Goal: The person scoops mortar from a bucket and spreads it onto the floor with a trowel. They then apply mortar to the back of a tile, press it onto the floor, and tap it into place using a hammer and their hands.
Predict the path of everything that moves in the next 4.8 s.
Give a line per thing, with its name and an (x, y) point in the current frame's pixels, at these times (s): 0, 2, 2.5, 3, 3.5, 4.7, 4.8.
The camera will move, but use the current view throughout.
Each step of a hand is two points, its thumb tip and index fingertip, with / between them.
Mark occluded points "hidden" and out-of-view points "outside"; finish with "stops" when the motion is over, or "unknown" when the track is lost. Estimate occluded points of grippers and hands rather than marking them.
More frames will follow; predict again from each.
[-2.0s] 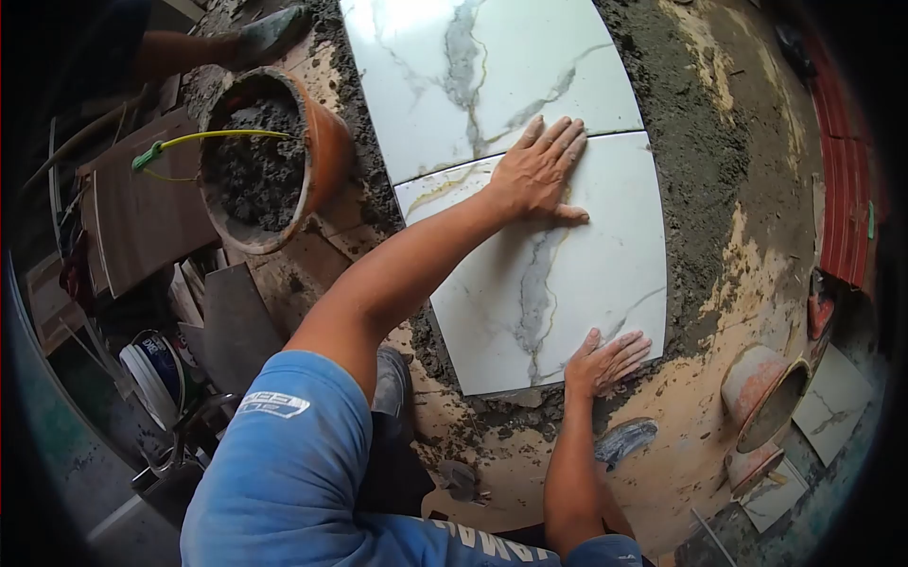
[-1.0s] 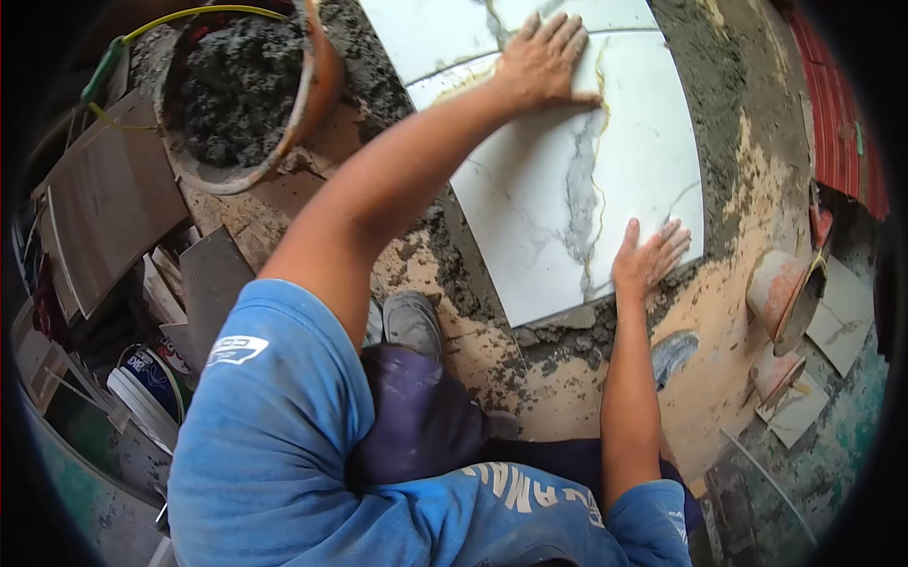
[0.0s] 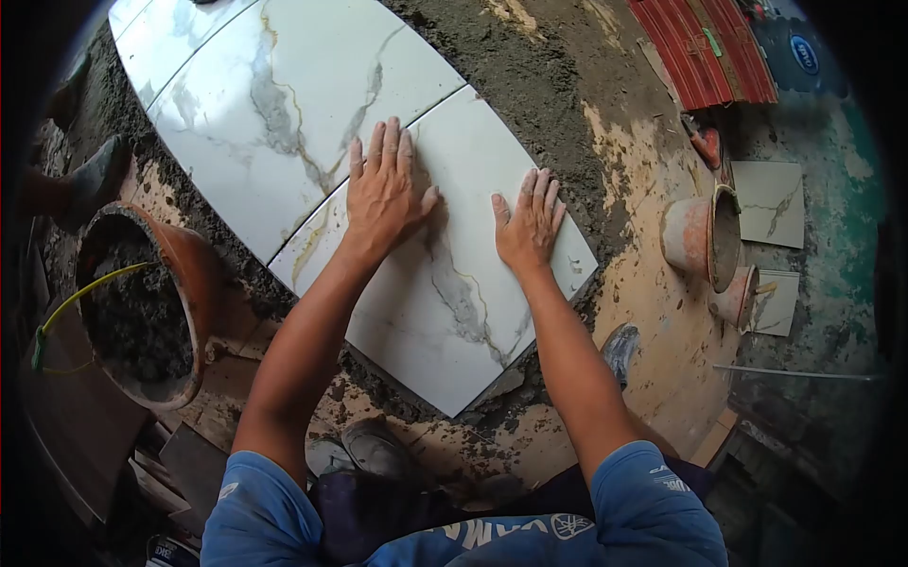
left hand: (439, 186)/(403, 131) (477, 151)/(463, 98) (482, 140)/(449, 92) (466, 151)/(428, 103) (387, 279)/(315, 208) (374, 292)/(328, 242) (376, 315)/(330, 269)
right hand: (496, 198)/(537, 172) (426, 240)/(432, 266) (578, 179)/(571, 211) (525, 153)/(531, 143) (507, 183)/(522, 168) (573, 250)/(584, 237) (550, 264)/(569, 243)

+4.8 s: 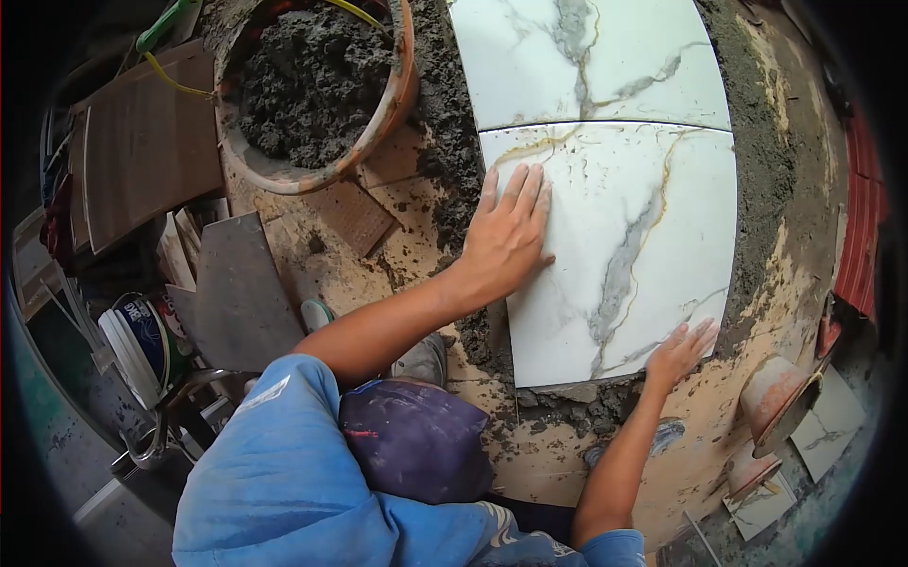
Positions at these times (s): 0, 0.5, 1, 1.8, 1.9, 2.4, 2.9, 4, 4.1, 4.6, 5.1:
left hand: (549, 253)/(545, 182) (511, 257)/(514, 206) (524, 324)/(556, 265) (523, 326)/(553, 269) (529, 321)/(555, 265) (593, 215)/(582, 132) (668, 202)/(676, 129) (658, 200)/(679, 127) (669, 174)/(681, 125) (663, 180)/(672, 124) (654, 186)/(668, 123)

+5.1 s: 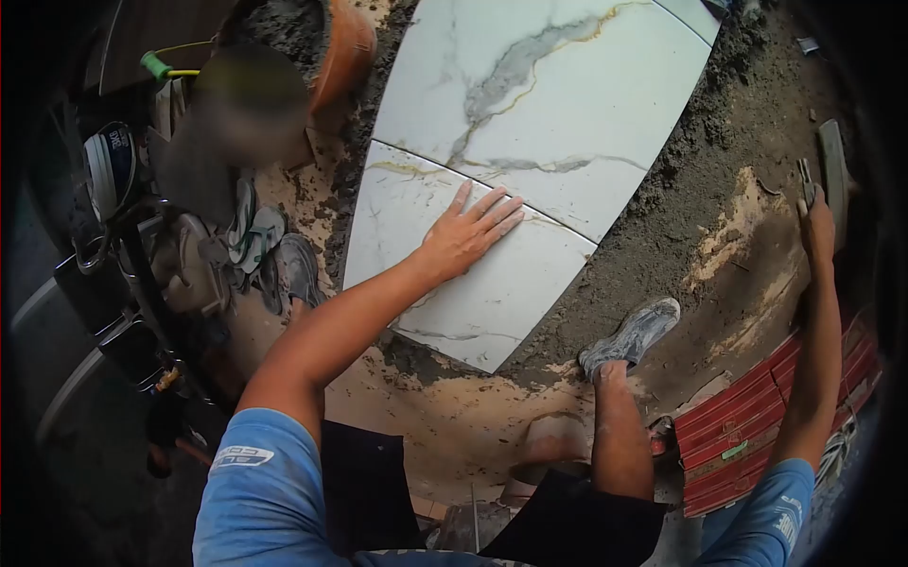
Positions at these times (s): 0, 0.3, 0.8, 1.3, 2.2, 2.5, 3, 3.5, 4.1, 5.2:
claw hammer with orange and grey handle: (809, 189) (629, 564) (485, 451) (480, 446) (480, 457) (477, 447) (451, 453) (472, 445) (474, 441) (482, 415)
left hand: (477, 241)/(519, 207) (472, 239)/(516, 205) (453, 262)/(505, 214) (455, 260)/(506, 214) (452, 268)/(512, 219) (453, 266)/(512, 220) (453, 262)/(508, 219) (454, 260)/(509, 217) (412, 315)/(425, 293) (404, 322)/(414, 298)
right hand: (803, 197)/(815, 186) outside (489, 484)/(509, 482) (483, 472)/(506, 470) (481, 462)/(499, 457) (480, 455)/(497, 451) (469, 481)/(489, 479) (493, 474)/(507, 468) (502, 468)/(516, 464) (517, 456)/(532, 448)

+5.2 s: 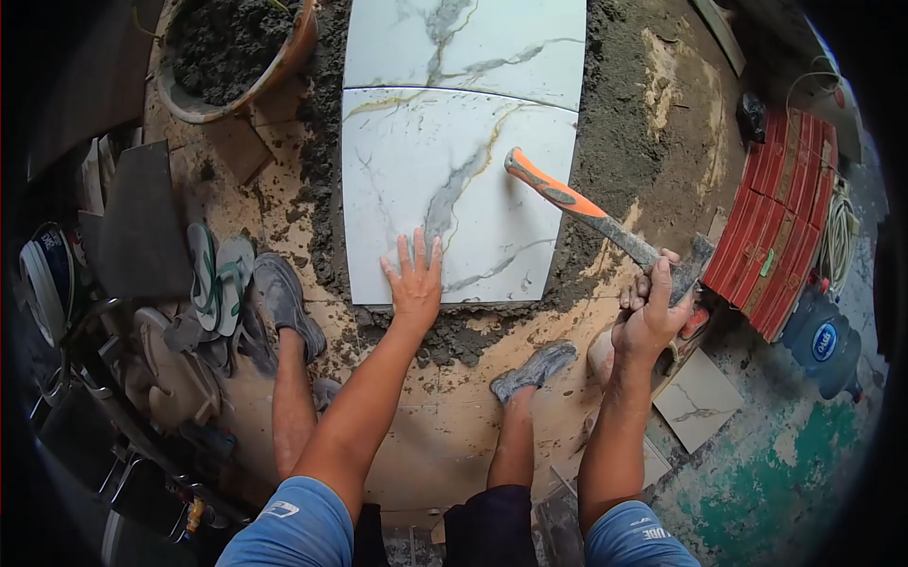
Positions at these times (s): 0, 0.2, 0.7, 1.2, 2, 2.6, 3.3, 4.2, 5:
claw hammer with orange and grey handle: (613, 230) (618, 232) (623, 234) (606, 281) (557, 344) (488, 363) (511, 351) (569, 298) (581, 312)
left hand: (434, 278)/(437, 240) (455, 242)/(449, 187) (437, 178)/(441, 89) (440, 181)/(445, 92) (437, 167)/(435, 89) (443, 184)/(434, 90) (437, 174)/(434, 87) (433, 251)/(460, 225) (449, 178)/(463, 91)
right hand: (664, 261)/(665, 252) (661, 257)/(663, 250) (667, 263)/(669, 257) (658, 318)/(656, 304) (589, 380)/(596, 370) (492, 405)/(515, 394) (518, 396)/(540, 382) (571, 334)/(586, 327) (581, 354)/(599, 342)

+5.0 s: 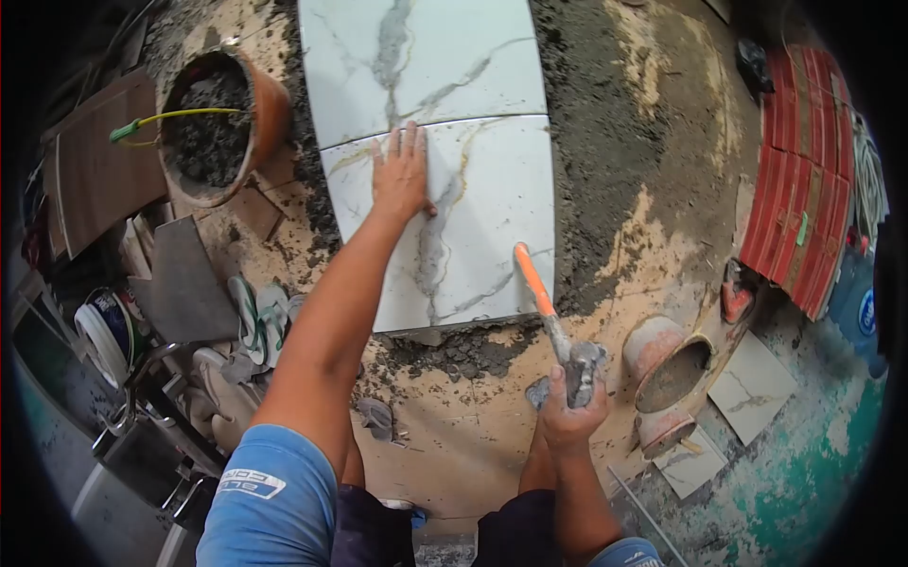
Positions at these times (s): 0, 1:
claw hammer with orange and grey handle: (553, 329) (569, 422)
left hand: (428, 211)/(419, 128) (407, 294)/(396, 260)
right hand: (554, 372)/(577, 358) (570, 456)/(591, 445)

